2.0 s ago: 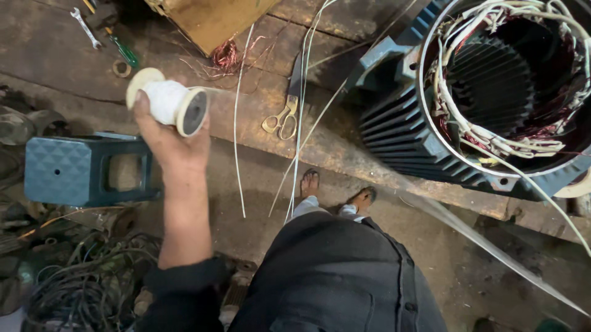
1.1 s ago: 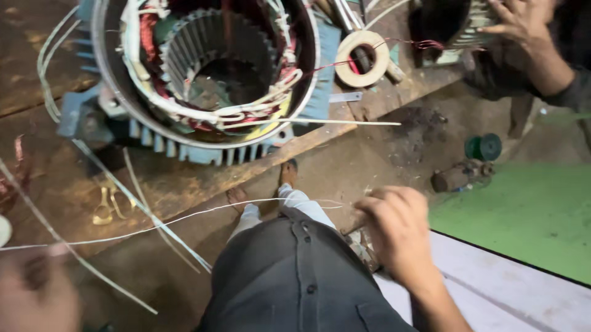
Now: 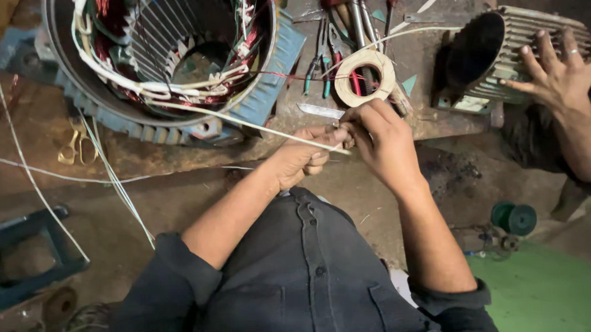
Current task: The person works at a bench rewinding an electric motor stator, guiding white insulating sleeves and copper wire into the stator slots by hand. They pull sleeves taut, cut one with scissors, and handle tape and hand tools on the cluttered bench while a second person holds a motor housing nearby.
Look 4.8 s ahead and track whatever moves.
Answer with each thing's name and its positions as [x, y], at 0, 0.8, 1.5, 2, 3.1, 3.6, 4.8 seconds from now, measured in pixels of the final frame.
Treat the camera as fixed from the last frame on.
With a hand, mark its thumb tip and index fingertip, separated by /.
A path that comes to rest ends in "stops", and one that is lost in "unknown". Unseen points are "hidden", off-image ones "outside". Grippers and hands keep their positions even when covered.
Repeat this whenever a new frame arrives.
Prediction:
length of white thread: [139, 178] [156, 185] [146, 194] [157, 193] [154, 198] [157, 203] [153, 206]
white-sleeved lead wire: [254, 126] [243, 140] [259, 141] [249, 140] [248, 142] [244, 137] [246, 137]
left hand: [337, 135]/[345, 145] [326, 192]/[321, 185] [337, 173]/[335, 171] [333, 177]/[324, 163] [328, 181]/[323, 169] [324, 183]/[331, 178] [329, 180]/[331, 173]
right hand: [348, 126]/[350, 116] [333, 174]/[334, 161] [330, 211]/[332, 207] [340, 169]/[343, 151] [338, 182]/[341, 164] [342, 188]/[335, 180] [348, 166]/[346, 154]

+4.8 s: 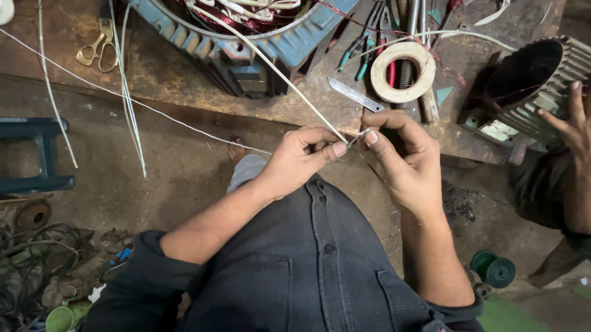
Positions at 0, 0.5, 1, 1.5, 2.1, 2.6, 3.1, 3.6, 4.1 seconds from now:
length of white thread: [162, 113] [165, 114] [164, 116] [152, 118] [154, 113] [154, 110] [179, 124] [201, 110] [201, 122]
white-sleeved lead wire: [277, 71] [283, 78] [289, 80] [287, 88] [251, 89] [271, 88] [262, 78] [273, 92] [290, 108]
left hand: [342, 150]/[345, 145] [340, 150]/[352, 149] [341, 156]/[346, 155] [332, 153]/[342, 153] [319, 152]/[320, 151] [330, 194]/[325, 185] [347, 157]/[358, 142] [356, 162]/[341, 156] [343, 162]/[330, 155]
right hand: [369, 135]/[370, 123] [372, 126]/[378, 125] [370, 128]/[374, 129] [349, 143]/[353, 140] [338, 133]/[342, 124] [355, 179]/[348, 188] [332, 174]/[324, 170] [345, 206]/[347, 202] [347, 230]/[345, 220]

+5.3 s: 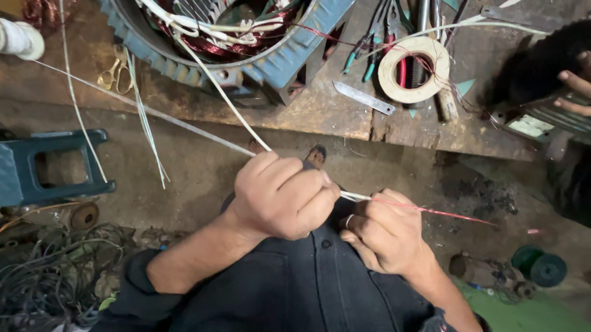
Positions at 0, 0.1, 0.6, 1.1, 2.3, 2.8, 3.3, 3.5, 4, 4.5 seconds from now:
length of white thread: [175, 122] [174, 122] [175, 123] [166, 147] [122, 180] [137, 172] [142, 174] [145, 175] [146, 181] [146, 174]
white-sleeved lead wire: [248, 127] [243, 128] [266, 132] [263, 129] [224, 129] [229, 124] [246, 139] [245, 141] [253, 149] [242, 146]
left hand: [327, 177]/[317, 191] [328, 172]/[315, 191] [326, 188]/[316, 173] [325, 171]/[338, 185] [313, 218]/[323, 200] [320, 204]/[318, 187] [310, 210]/[318, 205] [315, 208]/[314, 209] [311, 211]/[320, 208] [302, 198]/[280, 198]
right hand: [336, 234]/[349, 224] [335, 232]/[349, 222] [348, 218]/[354, 212] [360, 260]/[362, 220] [330, 194]/[329, 184] [343, 188]/[342, 180] [343, 197]/[349, 182] [341, 202]/[347, 183] [371, 200]/[384, 187] [371, 213]/[364, 216]

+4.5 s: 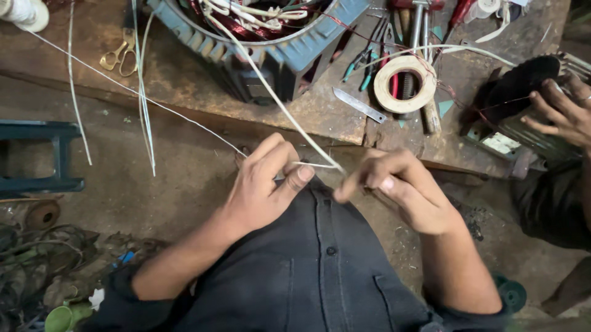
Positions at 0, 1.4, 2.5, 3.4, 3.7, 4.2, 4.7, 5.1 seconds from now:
length of white thread: [180, 115] [178, 103] [178, 103] [178, 103] [188, 100] [175, 99] [193, 102] [146, 78]
brass-handled scissors: [127, 44] [127, 44] [182, 116] [331, 241] [322, 235] [300, 228] [316, 240] [322, 238]
white-sleeved lead wire: [275, 100] [271, 81] [271, 81] [279, 97] [279, 88] [277, 83] [286, 80] [287, 82]
left hand: [313, 171]/[290, 173] [133, 35]/[105, 12] [142, 91]/[216, 97] [326, 180]/[331, 150] [345, 154]/[344, 148] [334, 143]/[340, 121] [351, 126]/[370, 116] [365, 140]/[360, 129]
right hand: [381, 180]/[375, 182] [403, 186]/[413, 180] [212, 189]/[226, 157] [293, 254]/[297, 248] [290, 254]/[296, 254] [299, 273]/[286, 264] [307, 281]/[296, 269] [312, 278]/[296, 265]

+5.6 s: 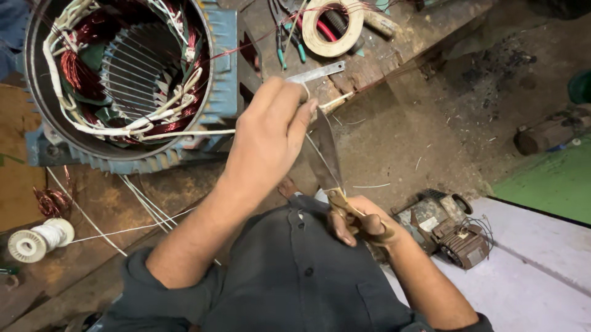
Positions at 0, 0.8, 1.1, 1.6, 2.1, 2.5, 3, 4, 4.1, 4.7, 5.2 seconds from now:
length of white thread: [152, 225] [175, 216] [168, 215] [168, 211] [170, 218] [125, 228] stops
brass-handled scissors: [336, 192] [333, 168] [339, 174] [344, 158] [387, 156] [322, 82] [308, 82] stops
white-sleeved lead wire: [226, 132] [243, 130] [233, 127] [240, 111] [214, 143] [214, 143] [222, 133] [229, 119] [223, 104] [261, 110] [268, 126]
left hand: [314, 108]/[303, 100] [303, 145]/[308, 125] [300, 148]/[303, 127] [298, 152]/[300, 128] [147, 243]/[139, 243] [125, 229]/[111, 226] [185, 156]/[160, 137] [155, 143]/[138, 130] [155, 140]/[138, 125] [157, 117]/[151, 113] [177, 135]/[163, 122]
right hand: [381, 219]/[345, 232] [380, 203]/[339, 212] [379, 208]/[353, 216] [399, 181]/[367, 198] [405, 177]/[424, 162] [341, 93]/[346, 82] [360, 104]/[367, 93] [306, 111]/[303, 98] [303, 92]/[304, 81] [367, 106]/[370, 102] [358, 127]/[360, 118]

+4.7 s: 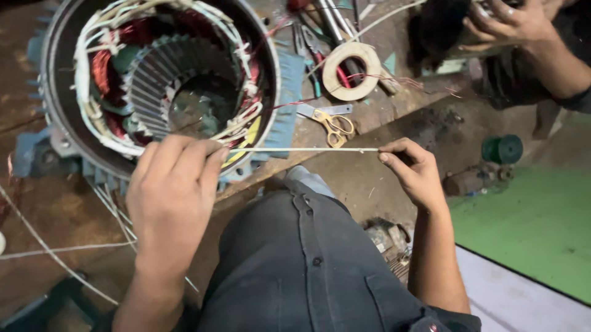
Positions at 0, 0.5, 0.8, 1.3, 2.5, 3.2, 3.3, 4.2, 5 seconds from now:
white-sleeved lead wire: [300, 149] [308, 168] [297, 167] stops
bare copper lead wire: [328, 95] [328, 95] [328, 95] [314, 130] [351, 86] [306, 122] [312, 124] [311, 121] [341, 94]
left hand: [222, 153]/[217, 149] [242, 176]/[234, 162] [241, 155]/[232, 130] [279, 130]/[280, 119] [280, 120]/[273, 113] [258, 134]/[264, 117] [259, 135]/[265, 117] [255, 131]/[267, 120] [188, 236]/[183, 232]
right hand: [382, 158]/[384, 154] [378, 177]/[379, 169] [364, 146]/[369, 131] [347, 144]/[347, 129] [458, 69]/[457, 17] [341, 127]/[335, 118] [349, 135]/[342, 128] [367, 127]/[361, 131] [439, 111]/[431, 107]

